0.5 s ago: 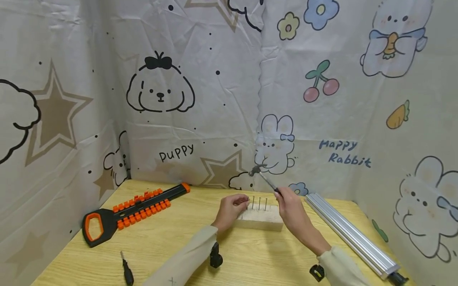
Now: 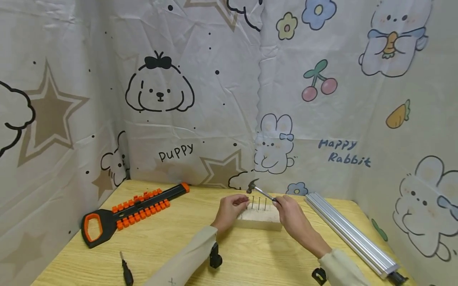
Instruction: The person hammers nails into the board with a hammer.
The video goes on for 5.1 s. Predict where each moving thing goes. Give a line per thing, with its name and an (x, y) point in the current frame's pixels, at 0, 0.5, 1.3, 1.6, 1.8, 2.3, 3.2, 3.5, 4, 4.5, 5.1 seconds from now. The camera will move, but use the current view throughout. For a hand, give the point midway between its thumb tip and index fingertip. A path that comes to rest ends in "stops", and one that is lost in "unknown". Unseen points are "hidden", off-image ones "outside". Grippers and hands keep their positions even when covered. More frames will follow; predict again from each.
small claw hammer with black handle: (274, 183) (279, 183) (270, 189) (271, 187) (266, 195) (268, 187) (277, 188) (284, 197) (291, 207) (290, 220) (287, 222)

